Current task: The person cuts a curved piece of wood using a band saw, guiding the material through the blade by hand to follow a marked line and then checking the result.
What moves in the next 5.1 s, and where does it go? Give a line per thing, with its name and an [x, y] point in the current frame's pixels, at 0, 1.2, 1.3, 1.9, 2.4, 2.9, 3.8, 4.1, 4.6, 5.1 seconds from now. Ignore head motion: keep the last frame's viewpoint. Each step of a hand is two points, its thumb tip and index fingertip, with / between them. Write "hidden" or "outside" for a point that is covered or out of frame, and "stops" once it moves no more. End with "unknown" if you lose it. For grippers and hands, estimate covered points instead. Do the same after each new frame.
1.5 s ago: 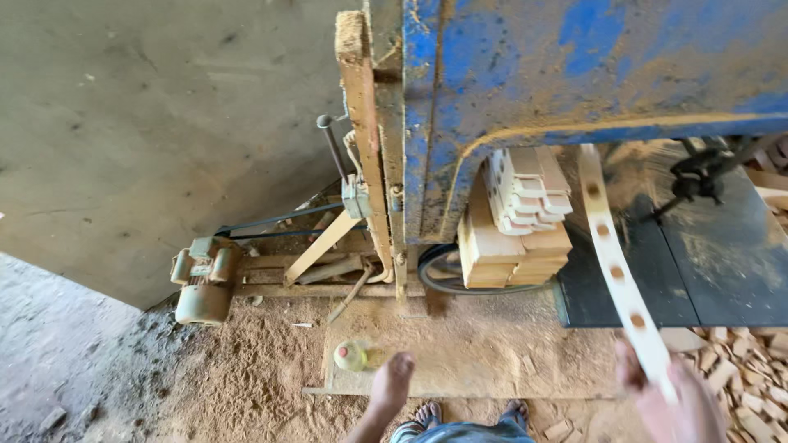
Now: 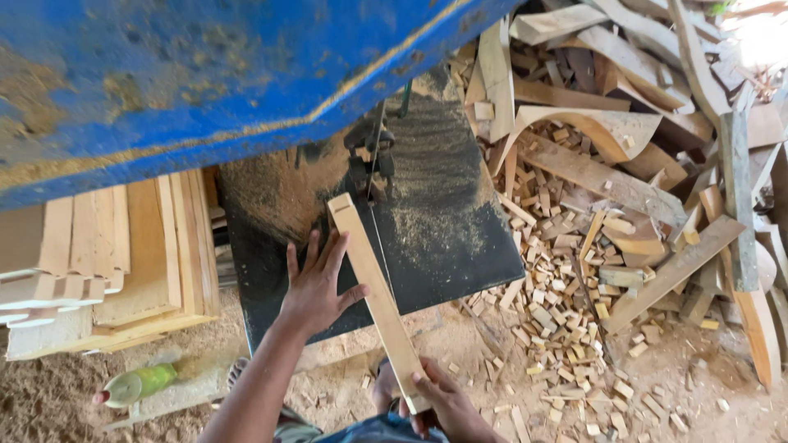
curved wooden slat with holes: [377, 299] [384, 285] [385, 284] [385, 280] [384, 278] stops
left hand: [369, 291]/[344, 232] [379, 275]/[353, 212] [379, 274]/[353, 212] [379, 272]/[354, 211] [378, 269]/[353, 210] [378, 270]/[352, 210] [376, 268]/[350, 209] stops
right hand: [417, 375]/[403, 368] [416, 365]/[400, 362] [415, 364]/[401, 362] [418, 360]/[406, 365] [418, 356]/[405, 355] [418, 356]/[403, 355] [415, 356]/[402, 357] stops

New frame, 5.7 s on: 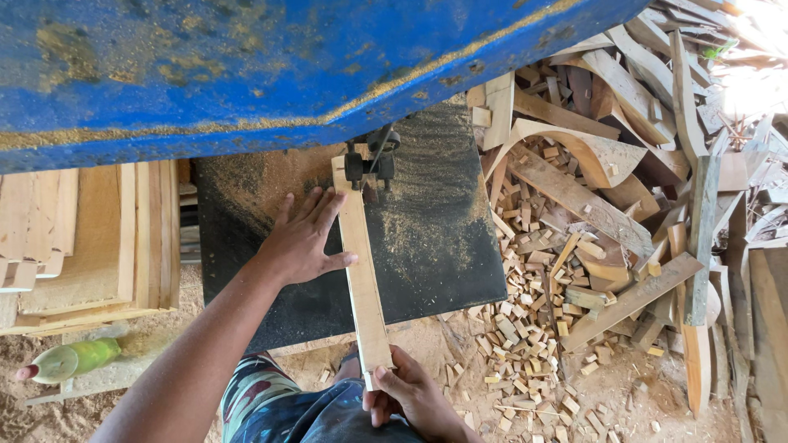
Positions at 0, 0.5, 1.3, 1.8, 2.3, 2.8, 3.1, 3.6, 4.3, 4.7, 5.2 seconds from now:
curved wooden slat with holes: [362, 271] [360, 269] [357, 265] [357, 265] [359, 261] [360, 255] [363, 251] [362, 246] [357, 244] [356, 241] [357, 238]
left hand: [356, 260]/[339, 194] [355, 258]/[341, 193] [353, 256]/[340, 190] [354, 254]/[342, 189] [356, 250]/[341, 184] [357, 245]/[344, 182] [358, 241]/[342, 177] [357, 238]/[341, 174] [354, 236]/[338, 172] stops
right hand: [380, 362]/[369, 367] [374, 361]/[365, 366] [365, 359]/[355, 366] [366, 356]/[355, 363] [367, 352]/[356, 358] [370, 346]/[360, 346] [373, 340]/[366, 346] [369, 339]/[365, 347] [368, 336]/[358, 334] stops

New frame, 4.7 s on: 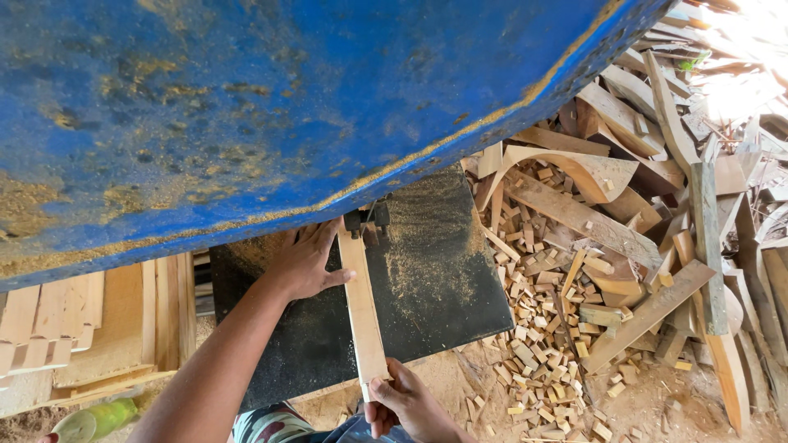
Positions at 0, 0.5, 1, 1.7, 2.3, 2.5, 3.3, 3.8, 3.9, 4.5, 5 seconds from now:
curved wooden slat with holes: [357, 282] [358, 278] [357, 276] [355, 274] [352, 271] [352, 270] [348, 264] stops
left hand: [354, 276]/[337, 214] [353, 272]/[335, 212] [353, 273]/[333, 210] [348, 268]/[327, 212] [346, 266]/[327, 211] [346, 265]/[327, 213] [340, 258]/[324, 218] [341, 257]/[328, 215] stops
right hand: [375, 374]/[366, 376] [372, 371]/[364, 370] [370, 369]/[362, 372] [369, 366]/[362, 365] [363, 366]/[358, 365] [363, 365]/[357, 361] [356, 358]/[352, 357] [355, 358]/[352, 354] stops

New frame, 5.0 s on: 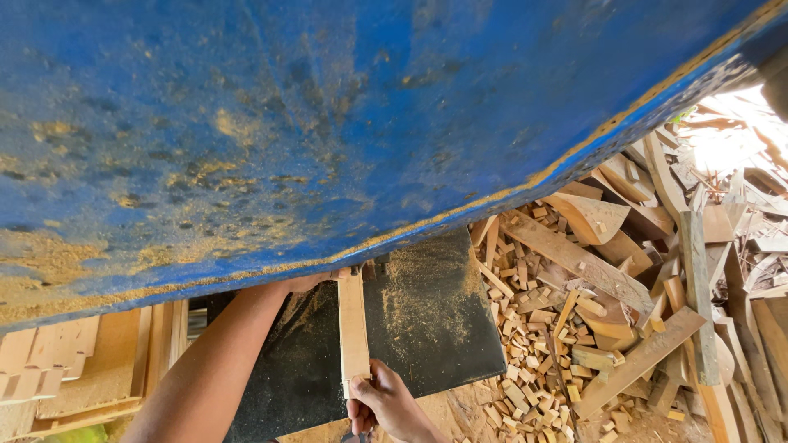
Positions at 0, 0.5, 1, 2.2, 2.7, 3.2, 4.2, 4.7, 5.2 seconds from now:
left hand: [345, 275]/[334, 242] [347, 303]/[330, 257] [347, 298]/[330, 253] [345, 293]/[329, 248] [345, 290]/[329, 246] [344, 289]/[329, 243] [344, 285]/[327, 240] [344, 286]/[325, 247] [355, 372]/[329, 287]
right hand: [355, 376]/[351, 378] [352, 366]/[355, 375] [358, 402]/[375, 353] [358, 382]/[368, 344] [359, 378]/[368, 339] [357, 376]/[367, 338] [359, 369]/[366, 333] [357, 366]/[365, 330] [356, 364]/[365, 329]

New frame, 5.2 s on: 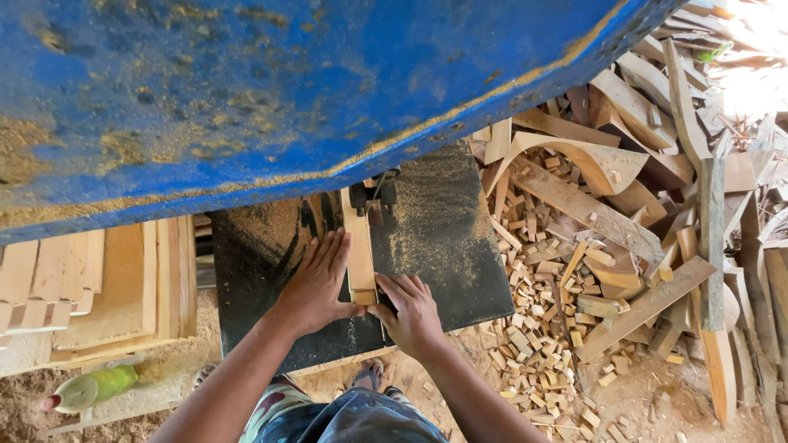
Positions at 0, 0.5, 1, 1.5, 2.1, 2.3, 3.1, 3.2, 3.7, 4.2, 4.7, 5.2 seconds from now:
left hand: [370, 315]/[346, 233] [369, 313]/[347, 230] [367, 310]/[347, 228] [365, 306]/[346, 226] [365, 305]/[346, 224] [365, 305]/[346, 223] [363, 302]/[345, 219] [363, 302]/[344, 218] [361, 300]/[344, 215] [362, 298]/[344, 215] [359, 295]/[342, 212] [357, 289]/[343, 210]
right hand: [371, 308]/[381, 276] [371, 307]/[380, 273] [369, 303]/[380, 270] [369, 301]/[379, 267] [367, 299]/[377, 265] [367, 298]/[377, 264] [366, 293]/[376, 260] [367, 294]/[376, 261] [366, 292]/[375, 258] [365, 288]/[375, 255] [363, 285]/[374, 265] [364, 282]/[372, 267]

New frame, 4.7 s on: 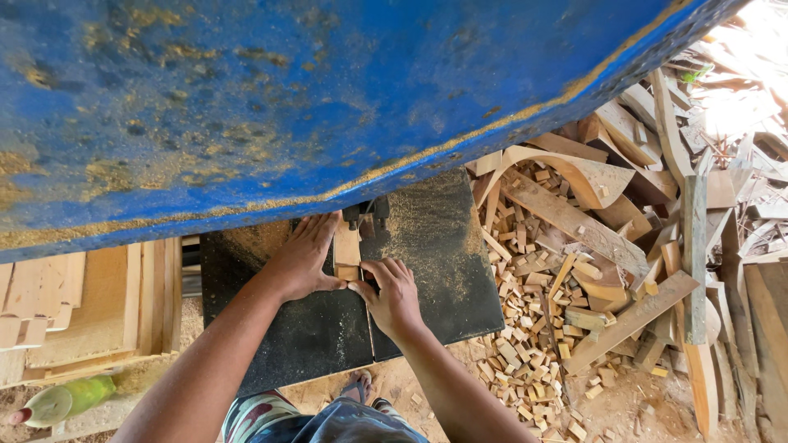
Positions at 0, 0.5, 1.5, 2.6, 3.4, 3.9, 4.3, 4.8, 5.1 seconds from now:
curved wooden slat with holes: [346, 234] [346, 234] [346, 232] [345, 227] [344, 224] [344, 220] [343, 217] [327, 176] [307, 187]
left hand: [348, 294]/[333, 210] [346, 288]/[333, 209] [345, 283]/[331, 204] [348, 277]/[331, 200] [345, 270]/[333, 191] [344, 266]/[334, 186] [343, 260]/[333, 180] [328, 230]/[315, 181] [277, 247]/[272, 242]
right hand: [352, 283]/[364, 264] [353, 281]/[362, 266] [354, 273]/[361, 262] [353, 269]/[360, 257] [371, 297]/[376, 285] [369, 297]/[374, 284] [369, 300]/[374, 287] [367, 291]/[374, 277] [376, 292]/[380, 278]

